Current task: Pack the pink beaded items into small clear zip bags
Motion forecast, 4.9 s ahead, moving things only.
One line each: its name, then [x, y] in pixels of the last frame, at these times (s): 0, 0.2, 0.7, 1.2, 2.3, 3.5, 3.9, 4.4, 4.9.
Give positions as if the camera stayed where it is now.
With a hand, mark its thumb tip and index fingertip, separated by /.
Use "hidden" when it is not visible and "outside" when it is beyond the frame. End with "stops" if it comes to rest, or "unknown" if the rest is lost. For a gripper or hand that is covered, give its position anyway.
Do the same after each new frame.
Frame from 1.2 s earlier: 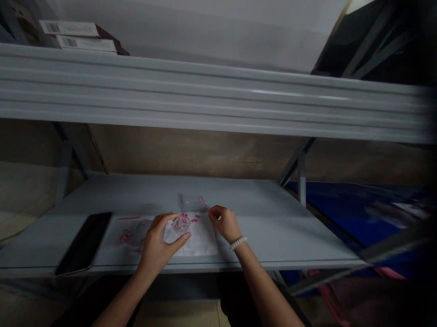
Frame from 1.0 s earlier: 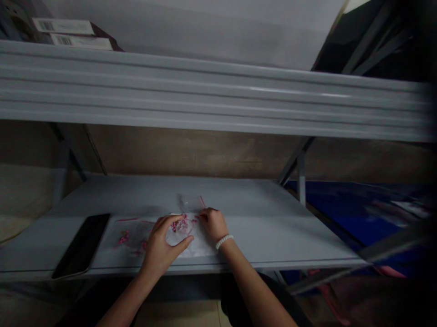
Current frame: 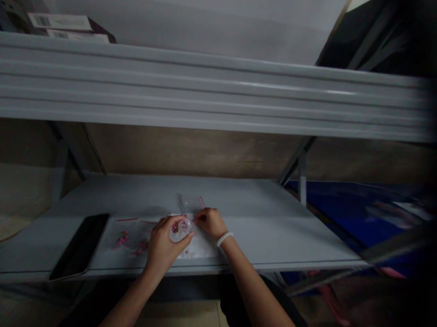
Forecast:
small clear zip bag with red seal: [180, 232] [179, 232] [177, 231] [176, 232] [174, 230] [174, 231] [171, 229] stops
left hand: [189, 231]/[185, 220] [188, 231]/[184, 220] [186, 230]/[183, 220] [184, 230]/[181, 220] [182, 228]/[180, 220] [183, 228]/[179, 219] [179, 226]/[176, 218] stops
right hand: [199, 220]/[195, 221] [198, 218]/[195, 219] [196, 213]/[192, 214] [192, 210]/[190, 211] [196, 214]/[193, 214] [185, 215]/[183, 216] [190, 224]/[185, 225] [189, 226]/[185, 226] [188, 220]/[186, 220]

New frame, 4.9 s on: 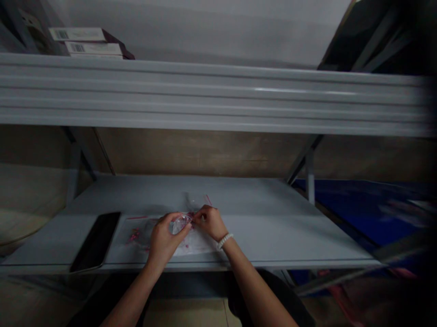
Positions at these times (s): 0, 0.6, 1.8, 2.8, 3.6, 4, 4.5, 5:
small clear zip bag with red seal: [180, 226] [182, 229] [185, 240] [149, 239] [149, 236] [150, 235] [154, 232] [154, 232]
left hand: [187, 224]/[183, 216] [189, 226]/[182, 219] [184, 232]/[187, 232] [153, 219]/[153, 220] [149, 242]/[154, 227] [151, 243]/[157, 240] [158, 237]/[157, 227] [195, 204]/[198, 201]
right hand: [195, 218]/[193, 219] [189, 223]/[190, 223] [193, 231]/[196, 234] [173, 220]/[181, 224] [172, 220]/[167, 218] [170, 219]/[167, 218] [200, 200]/[196, 198] [208, 208]/[197, 202]

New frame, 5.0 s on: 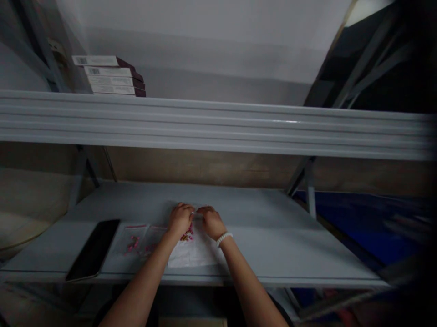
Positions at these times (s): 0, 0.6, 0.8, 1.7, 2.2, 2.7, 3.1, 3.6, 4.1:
small clear zip bag with red seal: [197, 213] [203, 211] [200, 220] [190, 248] [184, 250] [179, 239] [169, 235] [177, 237] [175, 235]
left hand: [194, 214]/[197, 211] [189, 210]/[192, 209] [183, 218]/[187, 216] [186, 255]/[185, 262] [189, 261]/[184, 237] [181, 243]/[180, 228] [179, 234]/[175, 222] [186, 241]/[185, 228] [183, 235]/[180, 224]
right hand: [206, 218]/[196, 212] [217, 210]/[216, 209] [210, 221]/[210, 223] [191, 257]/[192, 260] [194, 249]/[197, 252] [195, 230]/[196, 239] [194, 238]/[191, 240] [190, 229]/[187, 232] [192, 232]/[190, 235]

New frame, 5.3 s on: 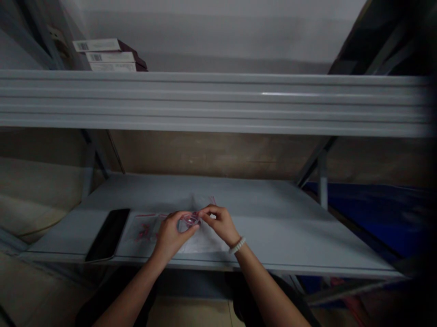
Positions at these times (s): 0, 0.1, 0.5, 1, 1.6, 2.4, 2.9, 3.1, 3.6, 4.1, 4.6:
small clear zip bag with red seal: [186, 224] [184, 223] [183, 222] [186, 223] [183, 222] [182, 222] [182, 221] [186, 224] [189, 228] [195, 231] [191, 227]
left hand: [194, 225]/[191, 215] [193, 223]/[189, 213] [192, 222]/[188, 213] [194, 224]/[191, 215] [192, 223]/[189, 214] [192, 221]/[188, 213] [191, 221]/[187, 212] [194, 224]/[192, 214] [194, 225]/[190, 216] [186, 220]/[186, 222] [184, 219]/[185, 212]
right hand: [200, 213]/[197, 216] [201, 215]/[199, 217] [203, 221]/[202, 224] [198, 213]/[195, 214] [198, 212]/[196, 215] [194, 223]/[194, 223] [199, 215]/[198, 216] [199, 212]/[197, 213] [201, 222]/[200, 222] [202, 218]/[201, 212] [201, 215]/[206, 217]

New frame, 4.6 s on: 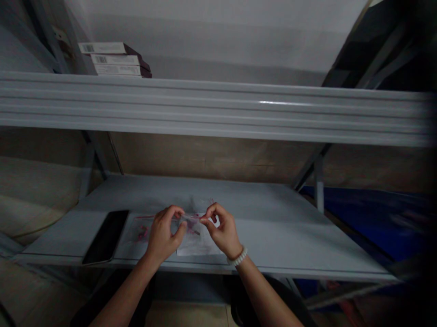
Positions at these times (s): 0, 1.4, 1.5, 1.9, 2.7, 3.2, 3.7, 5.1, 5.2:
small clear zip bag with red seal: [192, 230] [139, 225] [134, 226] [140, 227] stops
small clear zip bag with red seal: [202, 203] [202, 203] [202, 203] [202, 203] [202, 203] [210, 205] [207, 216] [197, 237] [195, 239]
left hand: [185, 221]/[185, 214] [137, 207]/[139, 209] [135, 207]/[138, 208] [139, 211]/[141, 212] [195, 210]/[199, 201] [200, 205]/[204, 206] [196, 214]/[202, 212] [193, 241]/[188, 238] [200, 247]/[192, 221]
right hand: [201, 217]/[207, 220] [153, 210]/[155, 209] [152, 210]/[153, 208] [165, 211]/[158, 209] [217, 212]/[205, 200] [222, 204]/[216, 198] [217, 213]/[216, 213] [203, 233]/[207, 239] [202, 233]/[206, 238]

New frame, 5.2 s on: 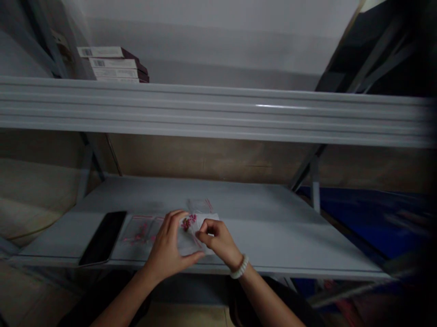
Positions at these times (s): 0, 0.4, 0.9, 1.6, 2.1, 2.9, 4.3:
small clear zip bag with red seal: [191, 238] [185, 234] [170, 221] [182, 223] [178, 221] stops
left hand: [196, 246]/[189, 221] [190, 235]/[187, 219] [179, 216]/[173, 205] [191, 222]/[186, 212] [188, 220]/[183, 209] stops

